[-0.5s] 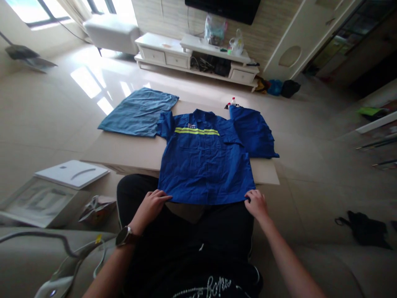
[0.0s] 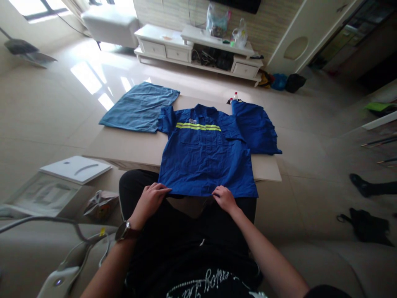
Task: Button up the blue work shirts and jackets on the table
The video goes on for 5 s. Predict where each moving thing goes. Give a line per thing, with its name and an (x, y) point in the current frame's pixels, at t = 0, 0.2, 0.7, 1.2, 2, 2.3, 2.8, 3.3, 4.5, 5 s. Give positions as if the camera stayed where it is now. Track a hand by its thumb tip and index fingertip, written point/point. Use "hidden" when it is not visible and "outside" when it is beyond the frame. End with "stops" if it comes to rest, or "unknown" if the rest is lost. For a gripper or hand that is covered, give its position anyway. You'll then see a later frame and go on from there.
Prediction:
blue work shirt with yellow reflective stripes: (205, 152) (204, 151) (203, 154) (201, 154) (201, 156) (201, 156) (202, 155) (202, 154) (198, 161) (197, 161)
left hand: (165, 192)/(171, 191) (183, 198)/(181, 199) (207, 189)/(206, 196) (207, 194)/(204, 203) (209, 192)/(208, 197) (212, 195)/(210, 202) (208, 193)/(206, 195) (195, 194)/(191, 199) (209, 185)/(205, 185) (207, 183)/(201, 186)
right hand: (214, 195)/(212, 197) (216, 192)/(214, 195) (210, 195)/(213, 200) (211, 189)/(213, 193) (211, 189)/(213, 195) (211, 187)/(213, 192) (209, 191)/(212, 192) (232, 180)/(233, 182) (211, 186)/(210, 187) (209, 186)/(208, 187)

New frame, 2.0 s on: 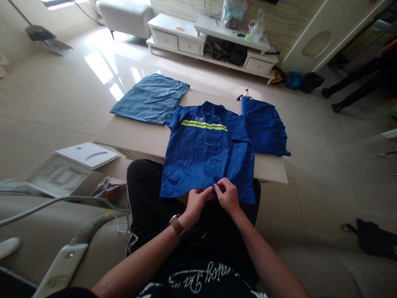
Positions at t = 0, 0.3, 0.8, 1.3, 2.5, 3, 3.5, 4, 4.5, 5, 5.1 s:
left hand: (215, 187)/(212, 191) (217, 191)/(214, 197) (213, 188)/(211, 190) (200, 188)/(196, 192) (215, 180)/(211, 180) (213, 178)/(207, 181) (202, 185)/(199, 183) (211, 180)/(205, 173) (216, 175)/(220, 172) (211, 173)/(217, 170) (212, 174)/(219, 171)
right hand: (216, 184)/(218, 190) (216, 183)/(218, 187) (214, 186)/(217, 188) (238, 178)/(238, 179) (216, 181)/(215, 182) (214, 181)/(214, 182) (238, 169)/(238, 171) (235, 177)/(238, 180) (230, 175)/(231, 168) (225, 173)/(224, 176) (224, 172)/(223, 174)

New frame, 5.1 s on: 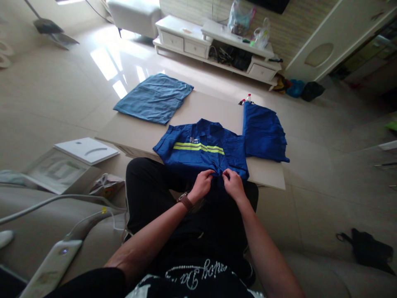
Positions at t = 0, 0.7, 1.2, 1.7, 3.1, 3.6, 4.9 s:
blue work shirt with yellow reflective stripes: (207, 158) (207, 158) (207, 159) (206, 161) (211, 170) stops
left hand: (212, 176)/(218, 173) (209, 178)/(206, 177) (211, 171)/(213, 172) (211, 173)/(216, 172) (216, 172)/(212, 170) (216, 176)/(219, 176) (215, 176)/(220, 176)
right hand: (224, 175)/(222, 177) (230, 174)/(230, 179) (230, 178)/(235, 178) (225, 172)/(223, 175) (236, 177)/(238, 183) (223, 178)/(221, 176) (226, 173)/(226, 177)

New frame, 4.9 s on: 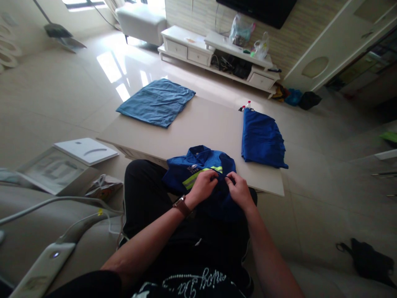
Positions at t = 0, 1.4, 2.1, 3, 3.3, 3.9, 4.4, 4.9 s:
blue work shirt with yellow reflective stripes: (210, 171) (213, 178) (214, 183) (211, 185) (212, 185) (214, 184) (241, 197) (241, 183)
left hand: (214, 180)/(219, 180) (210, 191)/(211, 189) (218, 180)/(218, 182) (214, 177)/(219, 181) (216, 178)/(222, 180) (209, 191)/(215, 189) (201, 192)/(194, 182) (192, 151)/(195, 152)
right hand: (225, 177)/(225, 181) (242, 177)/(243, 181) (232, 183)/(230, 176) (224, 180)/(222, 180) (226, 177)/(224, 181) (236, 172)/(237, 176) (298, 190)/(296, 191) (319, 173)/(321, 175)

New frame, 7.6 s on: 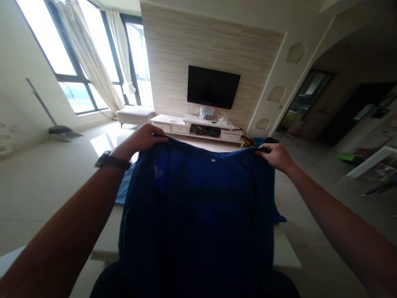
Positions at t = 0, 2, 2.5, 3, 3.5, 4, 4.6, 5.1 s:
blue work shirt with yellow reflective stripes: (202, 215) (203, 223) (204, 223) (206, 238) (197, 220) stops
left hand: (171, 138)/(166, 140) (191, 249)/(195, 249) unknown
right hand: (253, 151)/(258, 153) (215, 254)/(213, 256) (294, 220)/(291, 215) (247, 199)/(245, 194) (211, 264)/(208, 265) (208, 265)/(203, 265) (203, 271)/(201, 273) (203, 273)/(200, 274)

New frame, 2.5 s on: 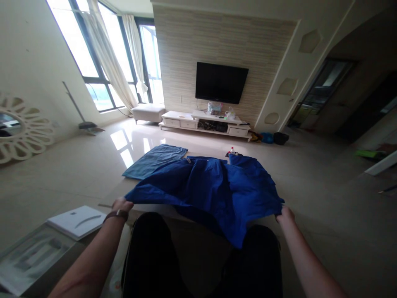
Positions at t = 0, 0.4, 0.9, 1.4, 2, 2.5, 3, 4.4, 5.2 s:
right hand: (284, 190)/(283, 188) (243, 172)/(242, 169) (213, 224)/(210, 225) (210, 224)/(207, 224) (207, 228)/(204, 229) (207, 230)/(204, 231) (207, 230)/(205, 229) (207, 230)/(204, 231) (206, 217)/(209, 214)

